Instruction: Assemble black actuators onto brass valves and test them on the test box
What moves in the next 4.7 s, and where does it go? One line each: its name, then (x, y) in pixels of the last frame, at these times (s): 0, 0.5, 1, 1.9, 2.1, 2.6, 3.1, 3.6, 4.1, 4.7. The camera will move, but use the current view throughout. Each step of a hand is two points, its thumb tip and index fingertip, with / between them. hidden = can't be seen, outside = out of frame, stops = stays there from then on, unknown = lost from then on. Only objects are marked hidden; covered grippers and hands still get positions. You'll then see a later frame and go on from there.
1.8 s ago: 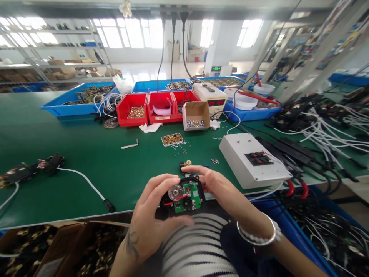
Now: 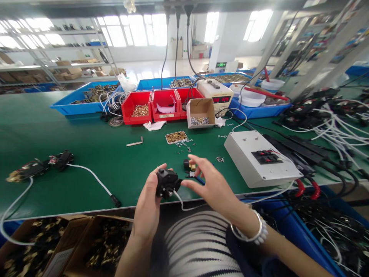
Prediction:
black actuator with white cable: (168, 182) (165, 181) (159, 177) (166, 181) (174, 183) (178, 182) (186, 172) (196, 178) (201, 186) (211, 190)
brass valve with black collar: (190, 165) (189, 166) (208, 194) (187, 201) (188, 204) (188, 203) (195, 192) (212, 206) (218, 214) (224, 218)
left hand: (154, 173)/(165, 167) (142, 172)/(159, 168) (139, 171)/(154, 163) (149, 190)/(155, 162) (161, 192)/(161, 163) (168, 193)/(168, 162) (204, 201)/(171, 160) (211, 210)/(181, 168) (219, 213)/(194, 176) (232, 224)/(195, 176)
right hand: (183, 183)/(187, 158) (190, 170)/(191, 167) (210, 205)/(200, 182) (195, 211)/(185, 191) (194, 209)/(182, 192) (190, 209)/(183, 184) (200, 188)/(192, 174) (229, 165)/(202, 154) (232, 158)/(200, 170) (274, 173)/(212, 173)

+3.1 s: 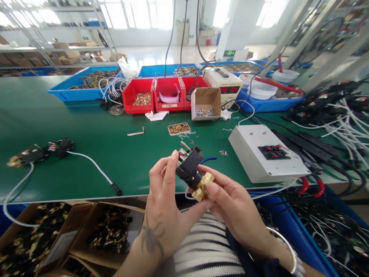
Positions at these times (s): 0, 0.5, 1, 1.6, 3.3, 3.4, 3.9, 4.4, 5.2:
black actuator with white cable: (189, 164) (201, 171) (207, 179) (218, 183) (174, 162) (174, 163) (172, 165) (179, 172) (173, 166)
brass valve with black collar: (201, 185) (219, 201) (228, 210) (237, 215) (181, 172) (182, 172) (179, 175) (189, 192) (180, 176)
small metal retaining pin: hidden hidden hidden hidden hidden hidden (172, 152) (184, 176) (179, 163)
left hand: (208, 194)/(175, 151) (215, 204)/(186, 160) (224, 207)/(201, 168) (238, 219)/(204, 168) (183, 177)/(168, 159) (184, 177)/(169, 159) (183, 179)/(165, 157) (194, 193)/(174, 159) (183, 180)/(170, 158)
right hand: (205, 181)/(196, 166) (241, 159)/(209, 145) (246, 150)/(208, 162) (304, 168)/(223, 166) unknown

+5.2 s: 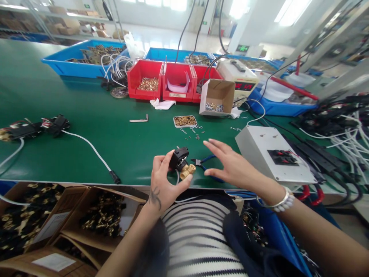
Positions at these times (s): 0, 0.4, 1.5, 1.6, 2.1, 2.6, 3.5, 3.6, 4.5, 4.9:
black actuator with white cable: (179, 158) (180, 157) (183, 158) (184, 158) (184, 159) (184, 158) (186, 158) (186, 158) stops
brass valve with black collar: (187, 171) (187, 168) (190, 170) (190, 171) (190, 172) (191, 170) (193, 171) stops
blue-handled cutting pliers: (206, 165) (219, 157) (270, 122) (219, 149) (221, 149) (241, 140) (219, 145) (204, 155) (206, 147) (236, 142)
small metal retaining pin: (185, 156) (185, 157) (186, 160) (186, 160) (186, 161) (187, 160) (188, 160) (188, 161) stops
left hand: (188, 174)/(176, 150) (188, 171)/(177, 149) (191, 173)/(182, 151) (190, 173)/(181, 151) (191, 173)/(181, 151) (191, 174)/(182, 151) (192, 175)/(185, 152) stops
right hand: (203, 170)/(203, 142) (220, 155)/(212, 158) (231, 137)/(226, 132) (221, 147)/(216, 143) (217, 152)/(214, 149) (223, 144)/(220, 142) (203, 153)/(202, 150) (197, 157)/(195, 153) (204, 161)/(201, 147) (227, 151)/(222, 145)

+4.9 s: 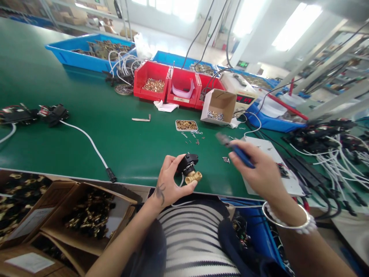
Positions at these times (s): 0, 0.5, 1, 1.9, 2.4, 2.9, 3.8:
blue-handled cutting pliers: (238, 151) (270, 145) (225, 158) (210, 166) (227, 156) (226, 158) (202, 174)
right hand: (227, 158)/(223, 152) (237, 150)/(236, 146) (224, 160)/(220, 158) (218, 163)/(213, 161) (221, 160)/(216, 156) (220, 162)/(216, 159) (198, 170)/(192, 170)

